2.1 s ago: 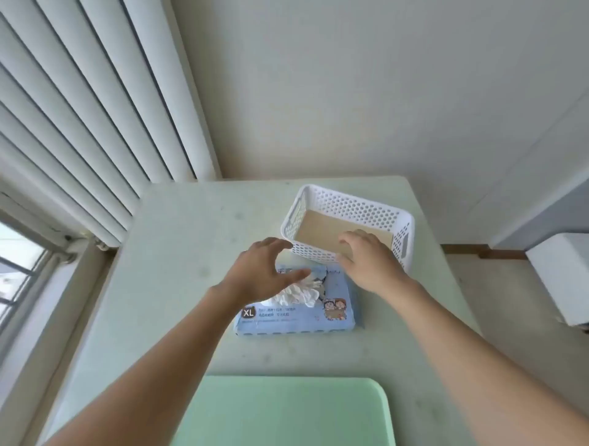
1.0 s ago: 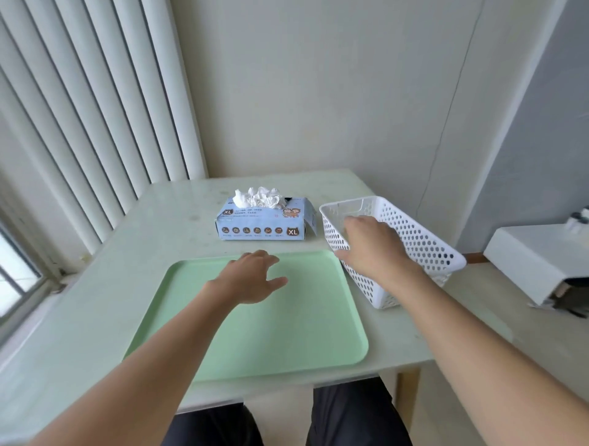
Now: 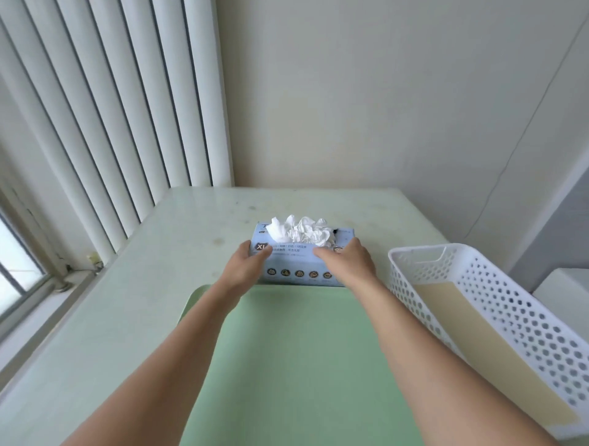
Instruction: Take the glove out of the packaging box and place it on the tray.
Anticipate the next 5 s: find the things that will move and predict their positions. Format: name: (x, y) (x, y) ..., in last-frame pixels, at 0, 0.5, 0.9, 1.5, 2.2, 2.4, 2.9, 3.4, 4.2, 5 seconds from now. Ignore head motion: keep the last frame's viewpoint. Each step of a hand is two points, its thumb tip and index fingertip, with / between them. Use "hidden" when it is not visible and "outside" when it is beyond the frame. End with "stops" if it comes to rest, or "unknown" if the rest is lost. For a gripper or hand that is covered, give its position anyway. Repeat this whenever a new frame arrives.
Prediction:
blue cardboard glove box: (302, 257) (288, 253) (291, 252) (292, 252) (288, 251) (287, 251) (286, 251) stops
bunch of white gloves: (300, 231) (279, 224) (279, 224) (287, 225) (283, 220) (284, 221) (290, 219) (284, 218) (295, 216) (303, 211)
left hand: (268, 247)/(259, 244) (260, 253)/(257, 233) (270, 252)/(261, 224) (268, 250)/(260, 230) (267, 250)/(263, 229) (269, 251)/(259, 235) (268, 251)/(261, 241) (266, 251)/(267, 241) (269, 250)/(264, 233) (268, 250)/(263, 233)
right hand: (318, 248)/(342, 248) (275, 230)/(301, 231) (289, 233)/(304, 235) (308, 218)/(311, 222) (280, 227)/(295, 223) (287, 225)/(300, 225) (300, 217)/(313, 216) (280, 221)/(312, 204) (307, 227)/(313, 214) (319, 205)/(325, 209)

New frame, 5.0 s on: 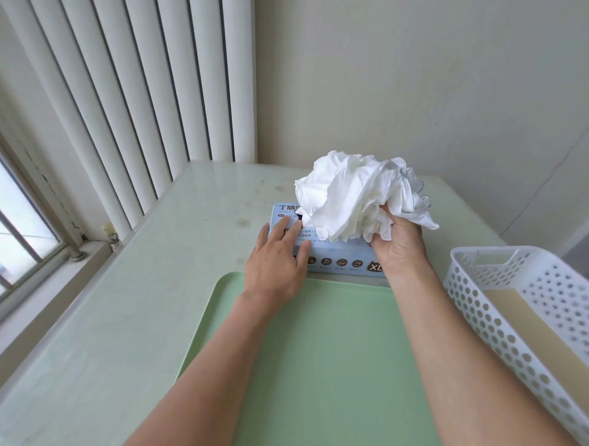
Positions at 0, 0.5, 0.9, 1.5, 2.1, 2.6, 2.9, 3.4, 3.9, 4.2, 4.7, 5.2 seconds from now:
blue cardboard glove box: (331, 246) (332, 244) (338, 259) (338, 259) (331, 240) (351, 236) (351, 218) (332, 220) (310, 216) (273, 205) stops
green plastic tray: (322, 363) (322, 363) (322, 363) (322, 363) (322, 363) (322, 363) (322, 363) (322, 363) (322, 363) (322, 363) (354, 391) (328, 347)
bunch of white gloves: (359, 197) (338, 243) (315, 295) (261, 417) (273, 415) (269, 376) (272, 363) (272, 345) (271, 350) (272, 347) (280, 382) (254, 333)

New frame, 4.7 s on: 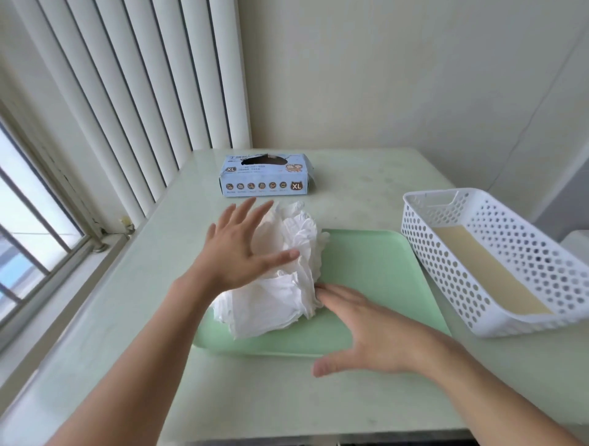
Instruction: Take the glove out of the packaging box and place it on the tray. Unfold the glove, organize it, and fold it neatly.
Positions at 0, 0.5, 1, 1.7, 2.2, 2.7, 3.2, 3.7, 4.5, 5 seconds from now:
white perforated storage basket: (488, 260) (488, 260) (488, 260) (488, 260) (502, 256) (453, 233) stops
green plastic tray: (327, 288) (308, 265) stops
bunch of white gloves: (271, 271) (253, 249) (251, 250) (248, 251) (251, 247) (252, 254) (250, 248) (254, 245) stops
white disposable glove: hidden hidden hidden (279, 232) (286, 250) (279, 238) (277, 211) (362, 181) (363, 207) (362, 218)
left hand: (295, 252)/(270, 198) (243, 282)/(243, 247) (250, 250)/(264, 211) (268, 252)/(256, 214) (302, 276)/(304, 228) (289, 234)/(291, 229) (285, 248)/(257, 190) (269, 237)/(243, 215) (368, 183)/(364, 181) (344, 208)/(347, 192)
right hand: (310, 369)/(303, 283) (290, 280)/(291, 258) (281, 235)/(289, 235) (313, 212)/(307, 219) (430, 261)/(455, 256) (303, 259)/(316, 233) (300, 186)/(291, 197) (365, 151)/(358, 151) (353, 164)/(356, 144) (372, 197)/(362, 192)

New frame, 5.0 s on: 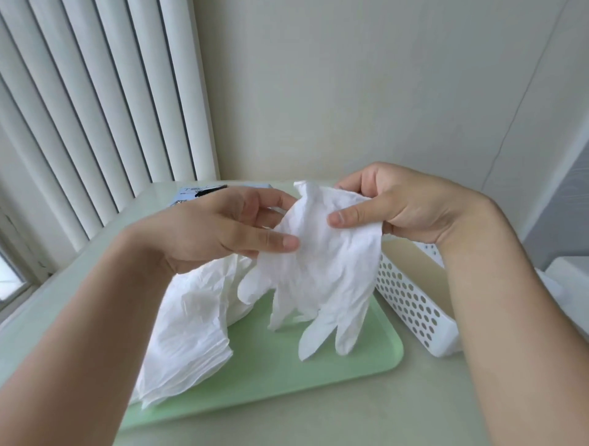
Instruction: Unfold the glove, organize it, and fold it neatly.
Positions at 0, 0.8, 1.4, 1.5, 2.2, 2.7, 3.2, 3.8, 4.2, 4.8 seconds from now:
bunch of white gloves: (189, 322) (189, 322) (189, 322) (189, 322) (189, 322) (189, 322) (189, 322) (189, 322) (189, 322) (135, 340)
white disposable glove: (318, 262) (312, 273) (317, 319) (316, 321) (319, 326) (319, 322) (319, 322) (317, 320) (298, 328) (298, 328)
left hand: (294, 248)/(302, 226) (262, 228)/(285, 226) (310, 333)/(289, 281) (309, 336)/(286, 291) (336, 366)/(311, 313) (323, 343)/(298, 320) (324, 348)/(302, 318) (325, 338)/(306, 304) (181, 225)/(194, 212) (197, 334)/(207, 247)
right hand: (330, 232)/(319, 226) (318, 291)/(324, 287) (326, 293)/(331, 267) (318, 305)/(328, 284) (308, 290)/(304, 260) (313, 273)/(317, 279) (308, 273)/(302, 268) (304, 300)/(312, 267) (286, 262)/(288, 252) (203, 347)/(205, 345)

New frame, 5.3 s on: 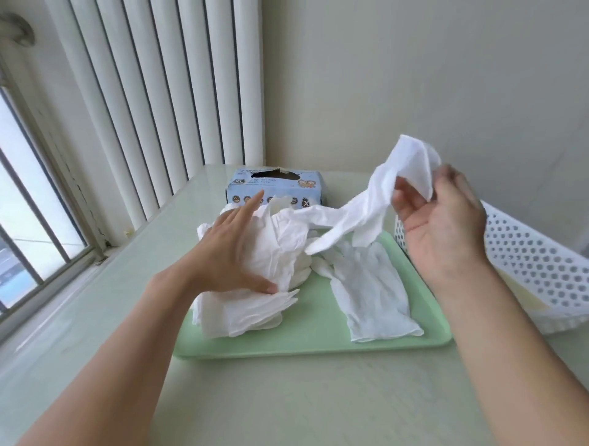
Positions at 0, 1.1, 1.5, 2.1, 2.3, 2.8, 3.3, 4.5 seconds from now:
white disposable glove: (373, 198) (379, 235) (379, 275) (381, 206) (382, 219) (369, 187) (367, 272) (371, 288)
left hand: (279, 290)/(262, 189) (394, 179)/(393, 205) (368, 242)/(360, 246) (366, 173)/(374, 178) (374, 171)/(379, 184) (360, 187)/(367, 191) (353, 304)/(362, 299) (370, 311)/(330, 276)
right hand: (434, 168)/(431, 171) (409, 198)/(396, 187) (385, 228)/(378, 220) (411, 178)/(401, 177) (414, 176)/(407, 179) (385, 202)/(373, 196) (405, 296)/(400, 290) (368, 306)/(376, 292)

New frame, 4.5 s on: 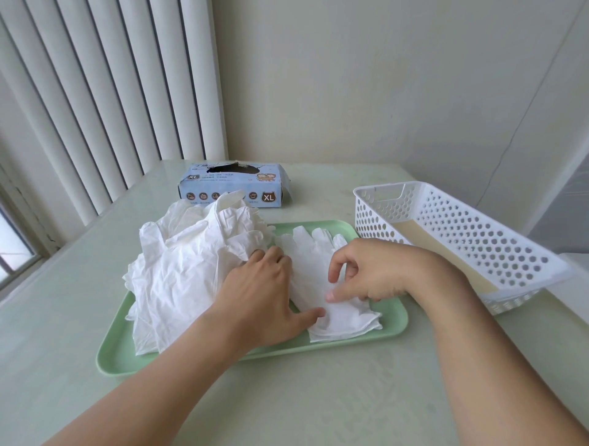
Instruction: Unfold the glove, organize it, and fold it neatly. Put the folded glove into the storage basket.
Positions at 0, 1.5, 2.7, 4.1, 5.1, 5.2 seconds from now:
white disposable glove: (336, 303) (327, 297) (325, 277) outside (476, 227) (477, 232)
white disposable glove: (327, 283) (326, 290) (322, 267) (540, 153) (453, 239) (453, 244)
left hand: (325, 307)/(287, 273) (337, 309)/(312, 268) (337, 312)/(324, 308) (523, 69)/(525, 66) (440, 261)/(442, 257) (454, 277)/(454, 269)
right hand: (323, 302)/(332, 287) (297, 251)/(291, 238) (341, 296)/(339, 280) (581, 40)/(573, 29) (479, 269)/(476, 261) (492, 280)/(486, 272)

